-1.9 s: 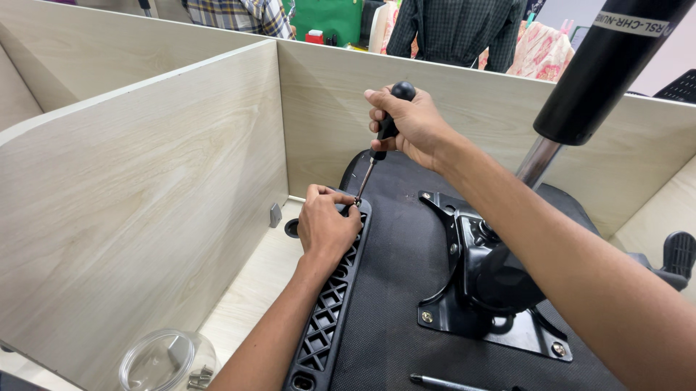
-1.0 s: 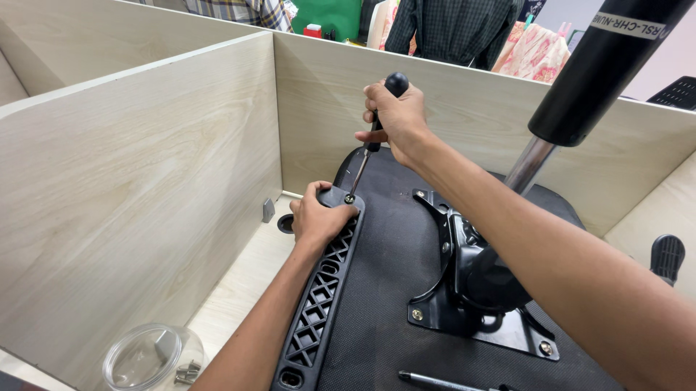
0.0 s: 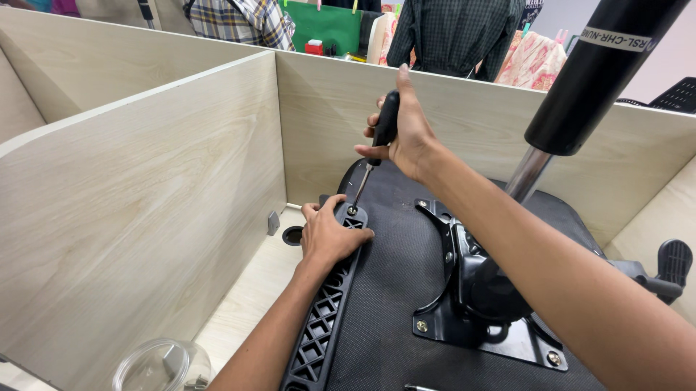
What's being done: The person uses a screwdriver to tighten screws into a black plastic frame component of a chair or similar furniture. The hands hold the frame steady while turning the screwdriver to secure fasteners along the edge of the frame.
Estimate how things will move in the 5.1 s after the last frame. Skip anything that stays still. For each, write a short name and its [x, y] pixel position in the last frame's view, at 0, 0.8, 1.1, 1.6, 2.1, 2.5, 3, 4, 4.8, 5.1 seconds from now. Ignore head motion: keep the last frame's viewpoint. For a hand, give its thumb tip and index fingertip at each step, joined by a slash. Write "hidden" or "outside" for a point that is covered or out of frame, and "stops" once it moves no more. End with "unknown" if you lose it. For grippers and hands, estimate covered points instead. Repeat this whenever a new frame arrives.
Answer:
short black-handled flathead screwdriver: [377, 151] [377, 165] [367, 173] [371, 154] [363, 147] [359, 180] [345, 153] [358, 145] [370, 150] [360, 149]
left hand: [372, 238]/[340, 196] [377, 244]/[304, 208] stops
right hand: [406, 72]/[381, 106] [411, 82]/[398, 99] [396, 83]/[385, 100] [384, 84]/[380, 102] [361, 73]/[359, 86] [377, 68]/[370, 92] [339, 77]/[334, 103] [369, 69]/[356, 97] [387, 80]/[373, 105] [360, 82]/[362, 107]

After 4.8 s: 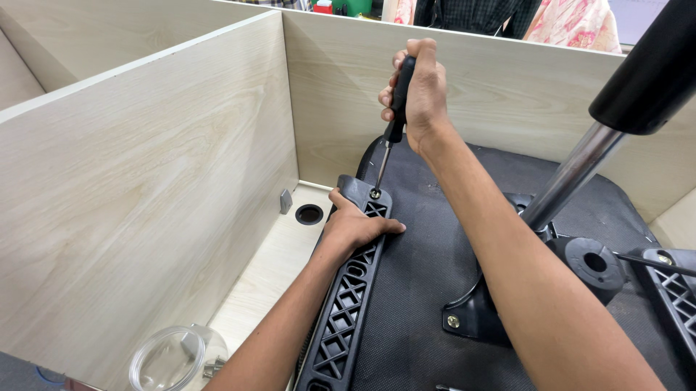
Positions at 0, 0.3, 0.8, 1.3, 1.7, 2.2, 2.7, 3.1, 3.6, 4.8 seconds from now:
short black-handled flathead screwdriver: [396, 126] [385, 125] [393, 122] [394, 130] [413, 133] [414, 138] [473, 224] [474, 273] [400, 322] [400, 322]
long black-handled screwdriver: hidden hidden hidden hidden hidden hidden outside outside outside [421, 304]
left hand: [400, 230]/[328, 193] [400, 230]/[327, 191] [398, 231]/[325, 191] [402, 229]/[328, 189] [403, 227]/[334, 178] [400, 223]/[332, 177] [438, 244]/[435, 229] outside/[485, 345] outside/[477, 390] [313, 258]/[329, 270]
right hand: [419, 40]/[401, 71] [387, 42]/[389, 74] [425, 33]/[395, 60] [430, 44]/[413, 67] [468, 47]/[435, 74] [473, 57]/[436, 84] [519, 220]/[504, 202] [483, 333]/[486, 323] [565, 336]/[570, 338] [497, 301]/[505, 287]

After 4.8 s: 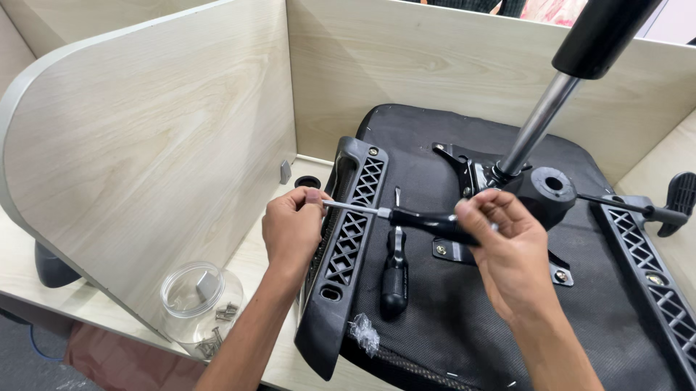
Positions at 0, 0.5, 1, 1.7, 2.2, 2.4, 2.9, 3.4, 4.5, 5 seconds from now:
long black-handled screwdriver: [408, 218] [441, 113] [419, 111] [411, 104] [398, 85] [399, 88] [394, 82] [402, 86] [386, 84] [389, 92]
left hand: [315, 195]/[329, 206] [374, 191]/[349, 168] [383, 203]/[353, 159] [375, 194]/[357, 166] [378, 194]/[355, 164] [381, 181]/[355, 153] [381, 187]/[353, 150] [382, 187]/[355, 150] [374, 219]/[363, 194] [388, 200]/[349, 147]
right hand: [466, 205]/[473, 199] [510, 42]/[488, 65] [465, 38]/[450, 63] [459, 38]/[439, 63] [426, 0]/[411, 32] [424, 0]/[414, 31] [406, 3]/[402, 28] outside/[417, 26] [399, 10]/[402, 35] [424, 4]/[409, 23]

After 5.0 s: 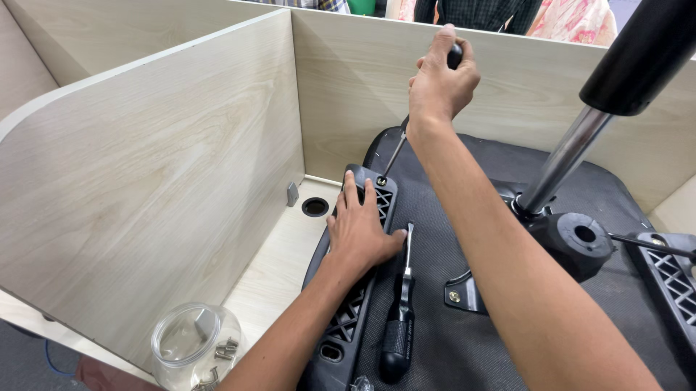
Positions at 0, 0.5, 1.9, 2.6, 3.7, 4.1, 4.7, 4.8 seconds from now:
long black-handled screwdriver: [408, 123] [404, 113] [395, 107] [396, 107] [360, 127] [354, 94] [365, 128] [383, 121]
right hand: [449, 29]/[432, 50] [418, 32]/[415, 56] [413, 13]/[395, 36] [405, 24]/[409, 53] [310, 57]/[327, 87] [332, 39]/[326, 70] [331, 49]/[333, 82] [381, 25]/[372, 63]

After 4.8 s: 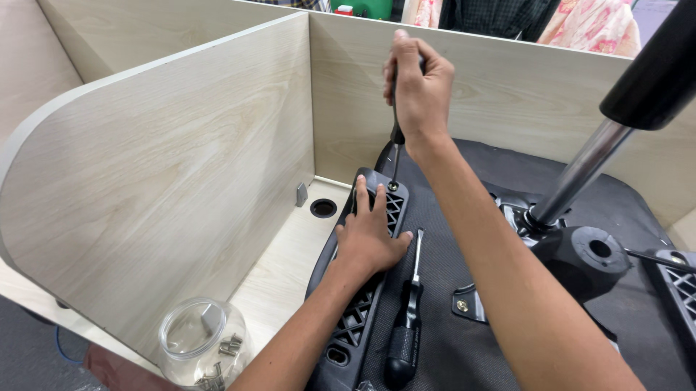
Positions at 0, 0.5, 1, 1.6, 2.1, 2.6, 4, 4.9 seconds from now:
long black-handled screwdriver: [398, 128] [458, 139] [458, 146] [467, 149] [468, 157] [463, 157] [440, 127] [431, 125]
left hand: [409, 240]/[377, 185] [411, 242]/[379, 188] [414, 245]/[356, 212] [416, 245]/[368, 217] [408, 238]/[398, 244] [407, 238]/[394, 244] [401, 241]/[351, 221] [405, 275]/[352, 222]
right hand: [401, 32]/[389, 70] [478, 91]/[493, 101] [471, 121]/[488, 136] [475, 134]/[483, 131] [492, 164]/[489, 152] [480, 148]/[480, 144] [440, 67]/[455, 71] [475, 18]/[454, 60]

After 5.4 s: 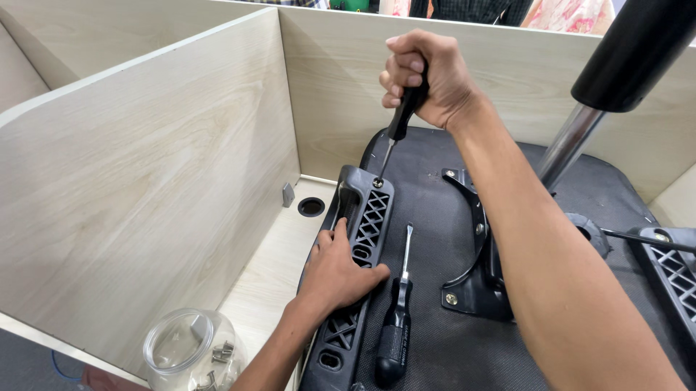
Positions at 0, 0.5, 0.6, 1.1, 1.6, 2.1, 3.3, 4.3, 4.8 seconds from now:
long black-handled screwdriver: [401, 119] [399, 122] [398, 120] [398, 118] [411, 126] [396, 117] [404, 113] [388, 111] [389, 112]
right hand: [390, 34]/[425, 64] [417, 43]/[412, 67] [407, 41]/[411, 72] [407, 43]/[423, 71] [475, 34]/[444, 65] [412, 36]/[411, 60] [419, 28]/[420, 52] [387, 28]/[392, 55] [400, 17]/[378, 46]

